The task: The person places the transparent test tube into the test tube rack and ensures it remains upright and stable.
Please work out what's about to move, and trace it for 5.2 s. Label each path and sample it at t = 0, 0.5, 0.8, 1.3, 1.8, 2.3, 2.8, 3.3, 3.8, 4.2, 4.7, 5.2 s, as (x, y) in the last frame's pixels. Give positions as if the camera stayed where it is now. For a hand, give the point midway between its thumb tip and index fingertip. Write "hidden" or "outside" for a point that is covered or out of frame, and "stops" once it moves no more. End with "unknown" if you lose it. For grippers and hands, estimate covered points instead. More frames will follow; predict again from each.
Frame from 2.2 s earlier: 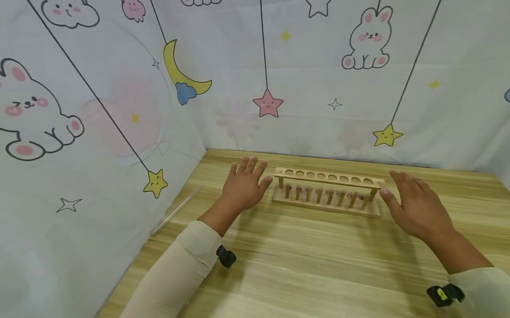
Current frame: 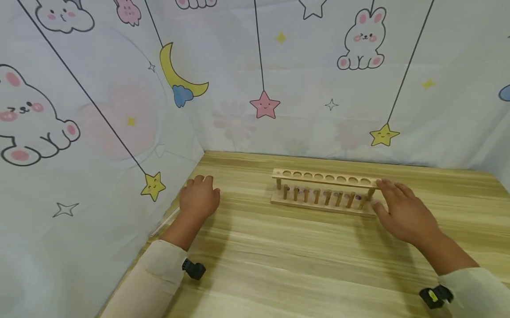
transparent test tube: (173, 214) (173, 214) (173, 214) (173, 214) (175, 211) (175, 210) (175, 210) (176, 209) (179, 204) (181, 192) (188, 183) (193, 180)
left hand: (211, 185) (202, 190) (197, 191) (185, 200) (177, 206) (174, 210) (173, 211) (174, 213) (176, 208) (178, 199) (186, 188) (194, 183)

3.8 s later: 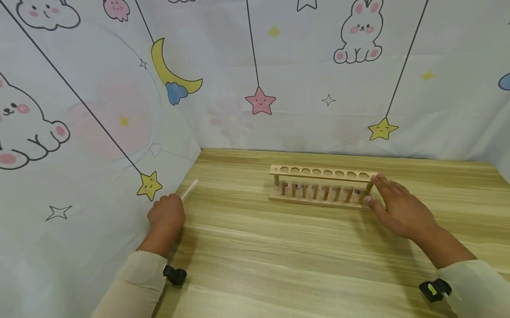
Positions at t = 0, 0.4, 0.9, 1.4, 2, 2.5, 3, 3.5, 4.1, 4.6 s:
transparent test tube: (175, 203) (177, 192) (184, 182) (189, 179) (194, 178) (198, 176) (202, 174) (206, 172) (210, 170) (212, 169)
left hand: (173, 207) (175, 198) (182, 187) (190, 182) (195, 182) (199, 180) (202, 176) (207, 175) (211, 174) (212, 174)

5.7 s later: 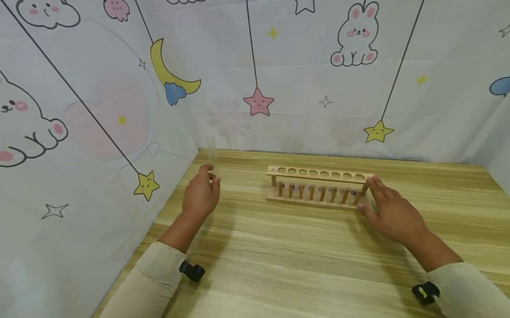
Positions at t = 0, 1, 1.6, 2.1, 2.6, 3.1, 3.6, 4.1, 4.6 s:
transparent test tube: (213, 167) (216, 167) (218, 166) (221, 164) (223, 163) (226, 161) (228, 161) (232, 160) (237, 159)
left hand: (213, 172) (216, 172) (218, 171) (221, 171) (222, 170) (225, 168) (228, 167) (232, 166) (237, 166)

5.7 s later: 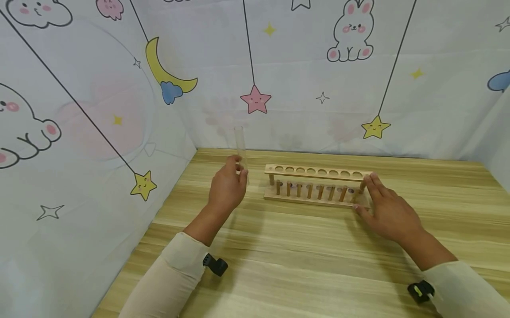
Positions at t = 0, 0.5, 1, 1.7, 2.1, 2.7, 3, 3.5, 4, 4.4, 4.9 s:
transparent test tube: (242, 157) (245, 157) (248, 156) (251, 155) (254, 155) (257, 155) (258, 155) (261, 154) (264, 154) (267, 154) (271, 154)
left hand: (240, 164) (244, 164) (245, 163) (249, 163) (251, 163) (255, 163) (256, 163) (258, 162) (261, 162) (265, 162) (268, 162)

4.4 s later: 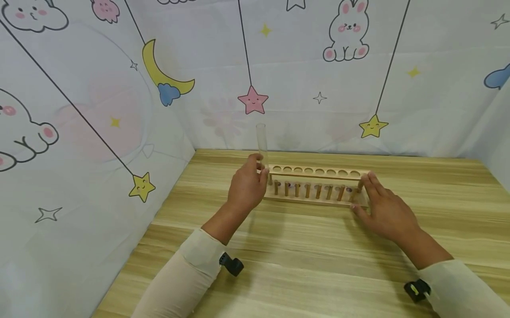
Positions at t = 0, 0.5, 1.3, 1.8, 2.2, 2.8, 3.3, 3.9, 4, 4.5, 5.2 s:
transparent test tube: (264, 155) (268, 155) (272, 154) (275, 154) (278, 155) (284, 155) (287, 155) (293, 156) (294, 156) (298, 155) (303, 152)
left hand: (262, 162) (265, 162) (269, 162) (272, 162) (276, 162) (281, 163) (284, 163) (289, 164) (291, 164) (294, 163) (297, 160)

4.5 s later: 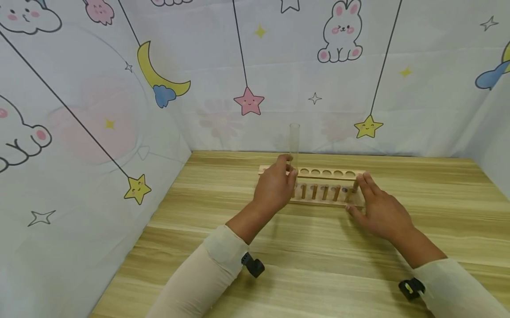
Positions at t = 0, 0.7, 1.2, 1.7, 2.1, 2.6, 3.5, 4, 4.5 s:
transparent test tube: (293, 155) (298, 153) (300, 149) (300, 147) (303, 145) (304, 143) stops
left hand: (290, 164) (293, 161) (295, 158) (296, 155) (297, 154) (299, 152) stops

